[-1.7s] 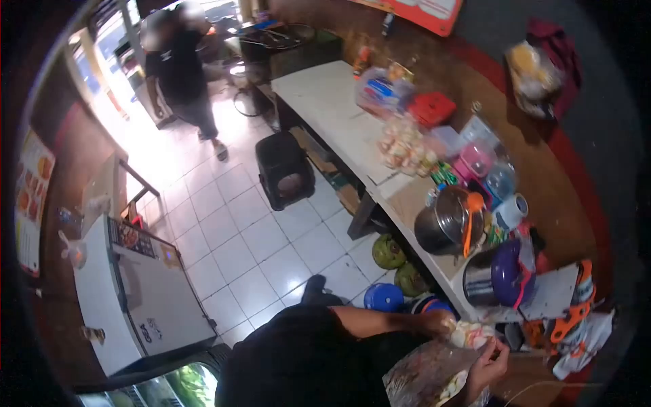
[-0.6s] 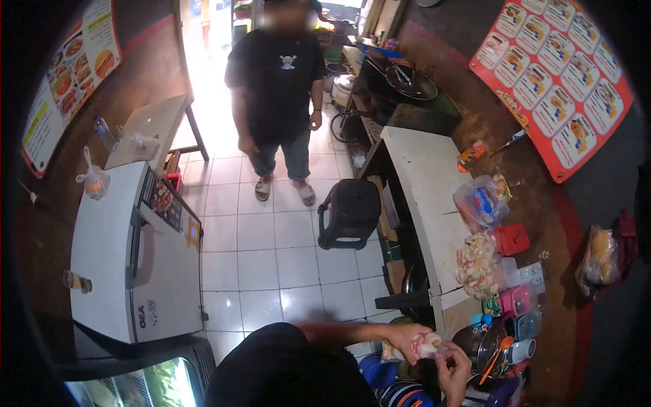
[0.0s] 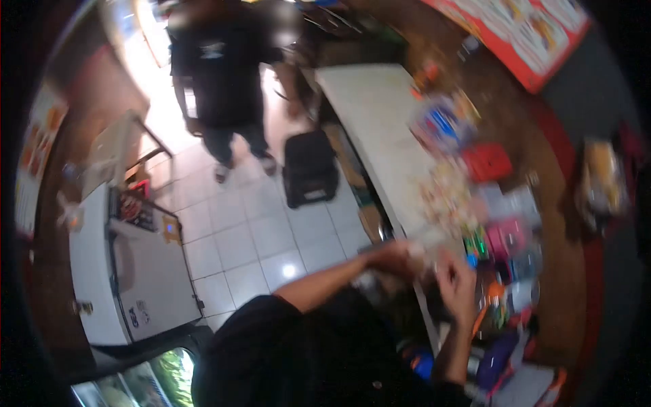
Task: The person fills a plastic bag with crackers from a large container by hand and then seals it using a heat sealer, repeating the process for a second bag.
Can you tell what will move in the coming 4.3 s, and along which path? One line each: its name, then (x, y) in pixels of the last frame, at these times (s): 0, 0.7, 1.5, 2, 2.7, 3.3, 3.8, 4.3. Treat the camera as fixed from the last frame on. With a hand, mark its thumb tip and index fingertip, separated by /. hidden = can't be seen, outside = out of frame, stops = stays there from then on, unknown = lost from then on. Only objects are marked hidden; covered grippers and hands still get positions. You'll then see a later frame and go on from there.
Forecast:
small clear plastic cracker bag: (425, 251) (438, 224) (431, 195) (436, 206) stops
left hand: (413, 282)/(423, 263) (437, 236)/(449, 212) (427, 201)/(433, 178) (431, 223)/(441, 202) (420, 342)/(435, 339) (458, 353)/(469, 347) (508, 351)/(516, 351) (505, 351)/(521, 351)
right hand: (439, 269)/(442, 258) (449, 229)/(459, 223) (434, 253)/(431, 259) (441, 360)/(448, 364) (457, 399)/(466, 397) (514, 366)/(512, 366) (504, 366)/(507, 361) (509, 360)/(507, 361)

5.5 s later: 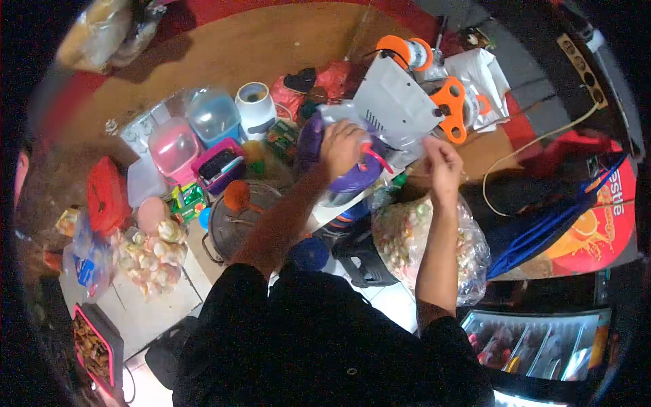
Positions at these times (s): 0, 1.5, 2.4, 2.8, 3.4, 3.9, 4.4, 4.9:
small clear plastic cracker bag: (407, 146) (425, 255) hidden hidden (485, 254) (485, 257) (480, 258) (479, 256)
left hand: (360, 147)/(366, 136) (420, 267)/(413, 264) (401, 285)/(397, 281) (399, 284)/(397, 285) (486, 243)/(484, 238) (486, 240)/(484, 237) (478, 246)/(474, 242) (479, 243)/(476, 241)
right hand: (426, 141)/(421, 144) (429, 259)/(434, 256) (445, 265)/(443, 260) (433, 265)/(428, 254) (445, 264)/(450, 254) (487, 269)/(492, 259) (484, 271)/(488, 256) (485, 262)/(489, 252)

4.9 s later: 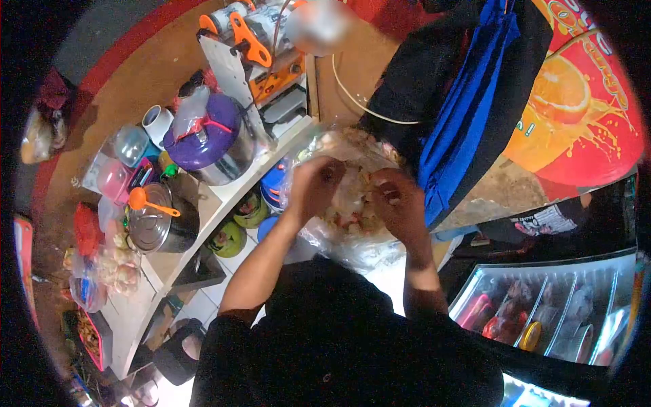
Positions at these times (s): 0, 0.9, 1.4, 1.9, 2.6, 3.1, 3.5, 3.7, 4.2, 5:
small clear plastic cracker bag: (352, 189) (323, 196) (337, 186) (344, 191) (347, 194) (340, 198) (335, 192) (336, 194) (338, 188) (347, 164)
left hand: (341, 170)/(340, 169) (316, 172)/(315, 174) (329, 169)/(331, 167) (338, 173)/(337, 170) (342, 174)/(338, 173) (336, 175)/(333, 174) (324, 172)/(324, 172) (328, 172)/(327, 172) (333, 170)/(330, 157) (342, 201)/(323, 174)
right hand: (370, 197)/(372, 179) (332, 223)/(338, 212) (366, 189)/(389, 167) (358, 196)/(373, 176) (359, 186)/(363, 175) (347, 194)/(349, 184) (353, 183)/(356, 175) (351, 184)/(354, 177) (349, 189)/(349, 182) (380, 149)/(381, 136)

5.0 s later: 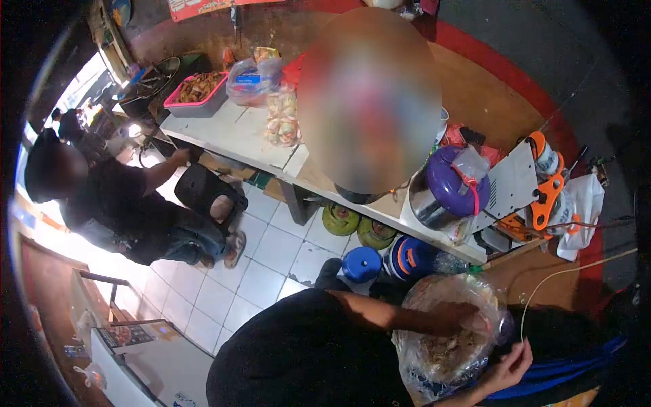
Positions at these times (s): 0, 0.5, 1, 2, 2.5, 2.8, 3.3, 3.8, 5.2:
small clear plastic cracker bag: (490, 324) (500, 278) (477, 277) (482, 295) (477, 317) (488, 329) (486, 323) (477, 330) (484, 287)
left hand: (461, 332)/(476, 310) (482, 304)/(491, 287) (472, 302)/(483, 291) (482, 311)/(489, 299) (469, 326)/(482, 307) (466, 335)/(485, 315) (463, 334)/(476, 307) (467, 345)/(487, 318) (480, 307)/(485, 297)
right hand: (521, 345)/(526, 340) (426, 335)/(439, 317) (433, 323)/(443, 313) (435, 316)/(445, 316) (474, 349)/(490, 346) (504, 345)/(522, 336) (504, 332)/(516, 329) (490, 343)/(494, 341) (435, 319)/(438, 321)

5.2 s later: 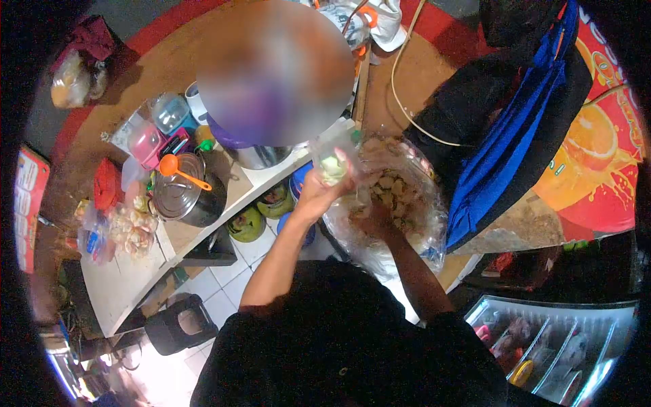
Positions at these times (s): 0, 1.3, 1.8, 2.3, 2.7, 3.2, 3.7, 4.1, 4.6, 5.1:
small clear plastic cracker bag: (333, 163) (386, 181) (387, 194) (391, 202) (388, 204) (385, 201) (357, 192) (342, 180) (352, 185) (387, 185)
left hand: (351, 180)/(348, 166) (392, 200)/(377, 174) (393, 217)/(385, 176) (391, 233)/(392, 188) (388, 232)/(386, 191) (389, 222)/(384, 184) (366, 201)/(367, 174) (353, 187)/(353, 173) (365, 205)/(358, 172) (390, 203)/(378, 165)
right hand: (350, 220)/(359, 214) (412, 166)/(412, 160) (412, 186)/(413, 169) (415, 190)/(415, 181) (410, 199)/(407, 187) (411, 200)/(411, 189) (411, 182)/(411, 179) (352, 224)/(360, 212) (392, 211)/(394, 197) (422, 184)/(425, 168)

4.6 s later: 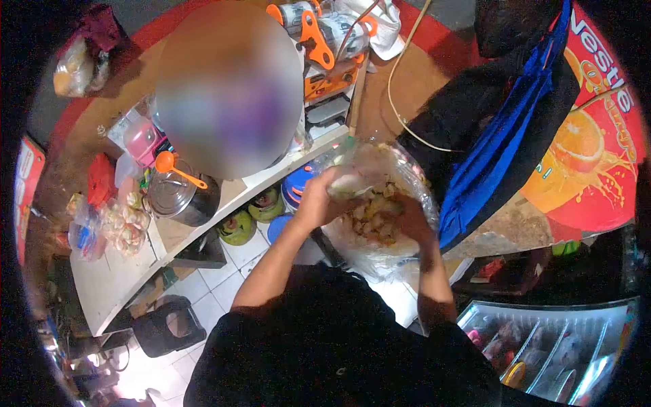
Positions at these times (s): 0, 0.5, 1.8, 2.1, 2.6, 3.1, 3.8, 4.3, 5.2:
small clear plastic cracker bag: (348, 186) (381, 186) (321, 184) (200, 231) (119, 277) (114, 244) (108, 229) stops
left hand: (360, 205)/(354, 172) (384, 203)/(373, 167) (334, 214)/(315, 162) (216, 238)/(196, 220) (121, 269)/(114, 275) (105, 244)/(106, 245) (132, 226)/(125, 215) (138, 234)/(131, 226) (224, 119)/(220, 100)
right hand: (385, 213)/(387, 199) (416, 184)/(419, 169) (420, 168)/(409, 171) (397, 198)/(387, 199) (238, 234)/(241, 237) (274, 275)/(287, 281) (215, 197)/(232, 187) (239, 106)/(248, 102) (236, 112)/(242, 106)

